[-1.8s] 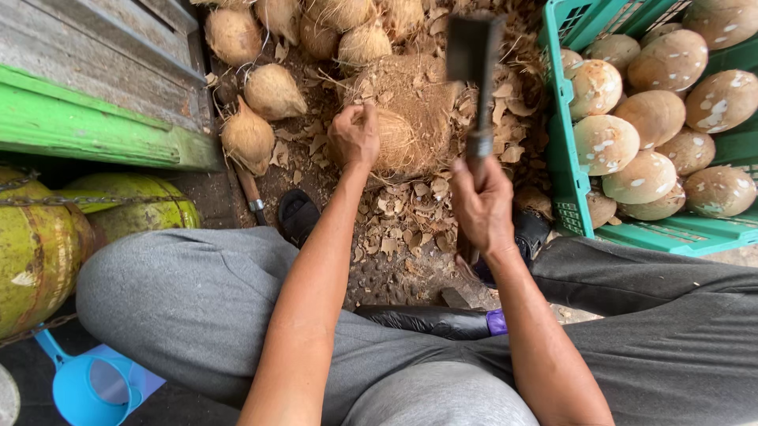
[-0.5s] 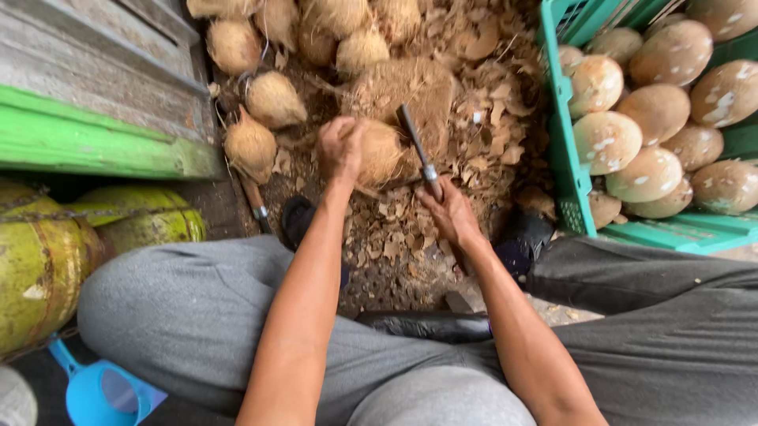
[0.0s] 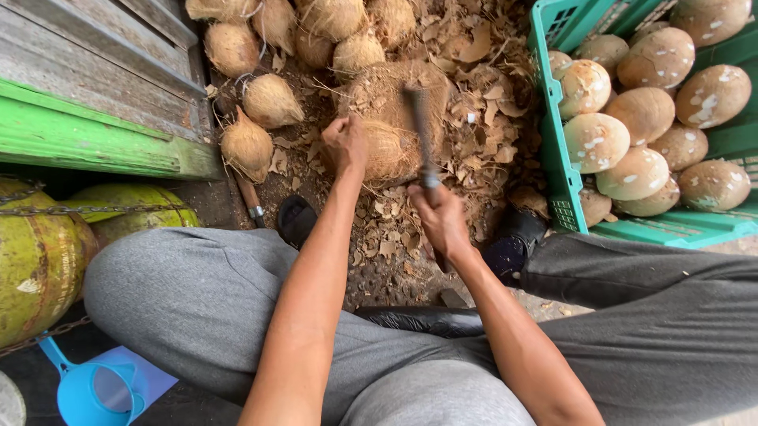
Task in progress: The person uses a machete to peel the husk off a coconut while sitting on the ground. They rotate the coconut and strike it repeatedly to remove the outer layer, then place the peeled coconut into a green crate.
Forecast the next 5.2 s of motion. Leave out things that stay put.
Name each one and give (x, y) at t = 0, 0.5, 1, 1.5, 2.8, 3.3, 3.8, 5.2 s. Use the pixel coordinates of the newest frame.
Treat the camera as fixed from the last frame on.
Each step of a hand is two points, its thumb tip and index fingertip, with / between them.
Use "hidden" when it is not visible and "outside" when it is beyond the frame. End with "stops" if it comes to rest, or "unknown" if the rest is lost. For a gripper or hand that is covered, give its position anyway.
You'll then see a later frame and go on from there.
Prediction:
machete with wooden handle: (428, 170) (423, 172) (436, 161) (428, 178) (473, 152) (420, 170) (441, 174) (408, 187)
coconut: (372, 150) (370, 154) (368, 157) (365, 169) (373, 151) (375, 145) (374, 162) (366, 167)
left hand: (352, 120)/(360, 134) (352, 115)/(357, 127) (354, 126)/(360, 137) (359, 135)/(347, 144) (360, 123)/(359, 143) (361, 112)/(359, 131) (386, 142)/(369, 135) (356, 120)/(354, 141)
right hand: (412, 187)/(415, 205) (411, 193)/(418, 211) (423, 190)/(424, 206) (415, 203)/(425, 215) (433, 181)/(435, 207) (421, 196)/(425, 208) (428, 202)/(440, 211) (402, 205)/(420, 221)

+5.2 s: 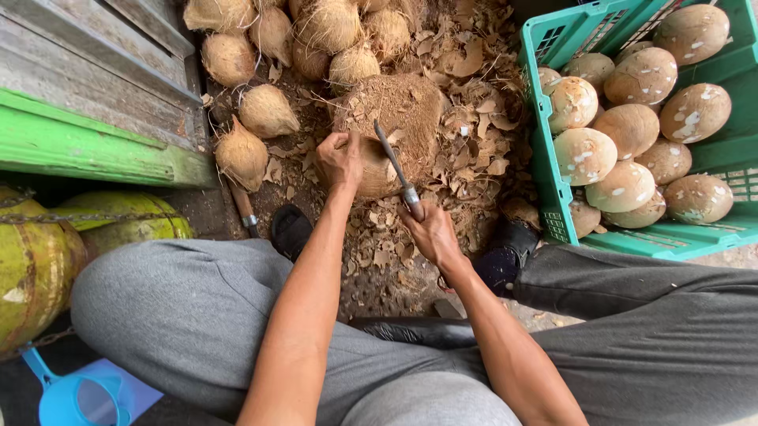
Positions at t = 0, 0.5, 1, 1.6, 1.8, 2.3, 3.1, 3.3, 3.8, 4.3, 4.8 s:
machete with wooden handle: (406, 187) (415, 185) (424, 170) (428, 181) (443, 176) (427, 171) (466, 153) (433, 175) (452, 165) (460, 160) (439, 172)
coconut: (365, 167) (373, 159) (373, 149) (366, 159) (349, 175) (355, 168) (384, 148) stops
left hand: (356, 120)/(353, 141) (370, 116)/(365, 132) (376, 123)/(372, 133) (368, 127)/(346, 136) (341, 141)/(331, 155) (353, 143)/(342, 149) (372, 113)/(371, 129) (375, 111)/(373, 124) (373, 107)/(370, 113) (372, 112)/(368, 124) (371, 114)/(370, 127)
right hand: (400, 205)/(418, 221) (405, 201)/(413, 216) (416, 200)/(422, 212) (411, 206)/(426, 219) (449, 197)/(449, 199) (414, 200)/(429, 212) (441, 185)/(450, 205) (416, 198)/(436, 218) (430, 185)/(439, 210) (429, 182)/(437, 210) (426, 191)/(432, 210)

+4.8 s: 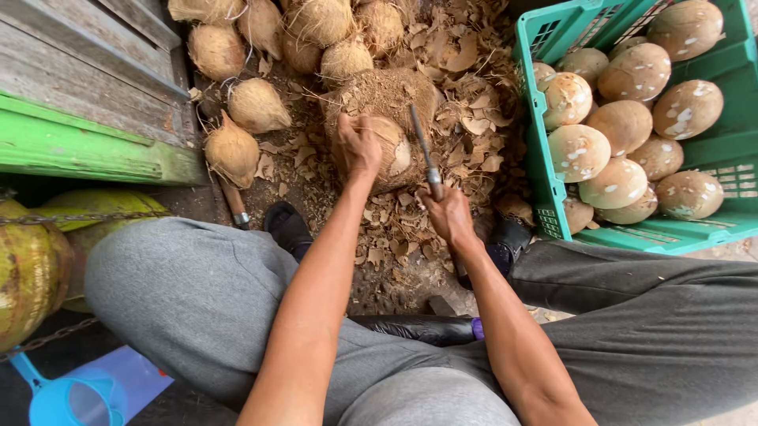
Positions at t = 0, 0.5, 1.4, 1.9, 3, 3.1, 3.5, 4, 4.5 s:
machete with wooden handle: (431, 170) (439, 163) (439, 156) (419, 174) (425, 176) (444, 162) (417, 177) (431, 170) (425, 176)

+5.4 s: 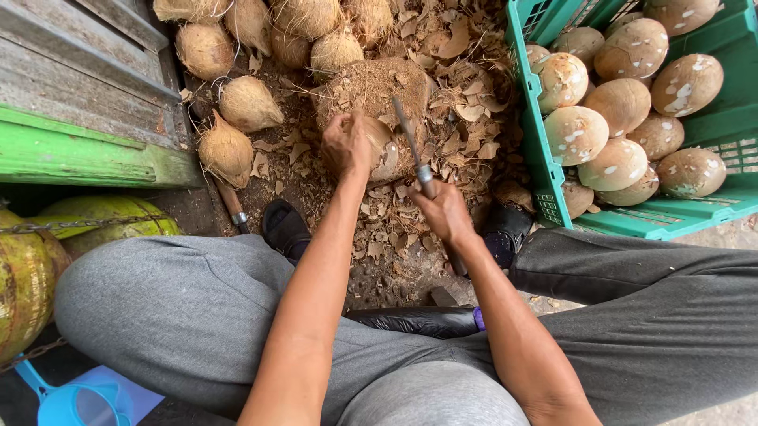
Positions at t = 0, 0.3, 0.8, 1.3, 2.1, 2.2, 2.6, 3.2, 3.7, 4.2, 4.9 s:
machete with wooden handle: (422, 168) (439, 152) (429, 165) (418, 166) (430, 159) (419, 165) (436, 161) (428, 157) (435, 158) (417, 174) (425, 159)
right hand: (409, 189)/(425, 206) (414, 181)/(425, 204) (407, 176)/(416, 198) (402, 183)/(418, 200) (413, 180)/(429, 194) (404, 189)/(423, 207) (413, 176)/(420, 198) (410, 179)/(415, 199) (414, 169)/(423, 197) (401, 191)/(415, 207) (411, 185)/(419, 205)

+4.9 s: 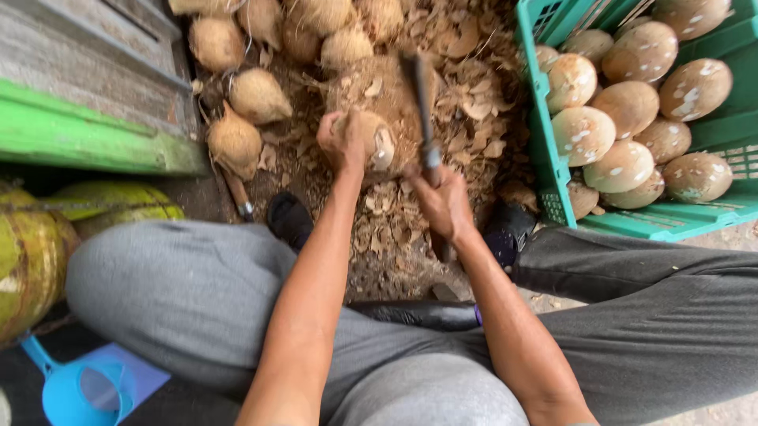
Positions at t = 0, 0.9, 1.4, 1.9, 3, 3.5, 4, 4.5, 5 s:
machete with wooden handle: (430, 151) (418, 166) (445, 151) (449, 159) (430, 151) (431, 154) (408, 168) (411, 174) (426, 156)
left hand: (356, 111)/(351, 120) (352, 114)/(341, 129) (371, 115)/(362, 127) (363, 106)/(357, 126) (367, 106)/(358, 119) (357, 113)/(344, 117) (360, 113)/(353, 124) (365, 112)/(353, 121) (361, 108)/(357, 116)
right hand: (415, 176)/(423, 197) (409, 197)/(415, 208) (427, 178)/(441, 199) (417, 170)/(423, 199) (419, 178)/(435, 198) (411, 177)/(427, 200) (398, 193)/(410, 208) (403, 195)/(417, 216) (417, 184)/(423, 194)

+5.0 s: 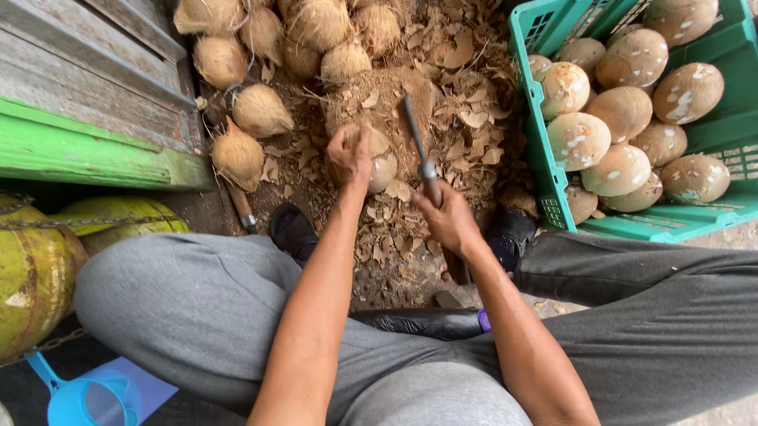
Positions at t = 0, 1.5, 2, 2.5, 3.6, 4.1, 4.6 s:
machete with wooden handle: (426, 166) (439, 164) (427, 167) (412, 179) (426, 179) (409, 180) (435, 156)
left hand: (361, 119)/(358, 128) (374, 133)/(357, 127) (368, 126)/(355, 129) (365, 136)/(355, 133) (375, 139)/(353, 130) (365, 137)/(351, 133) (362, 134)/(349, 133)
right hand: (418, 194)/(424, 204) (426, 194)/(435, 211) (413, 195)/(427, 216) (405, 213)/(418, 228) (413, 213)/(425, 225) (404, 215)/(412, 226) (413, 192)/(425, 212)

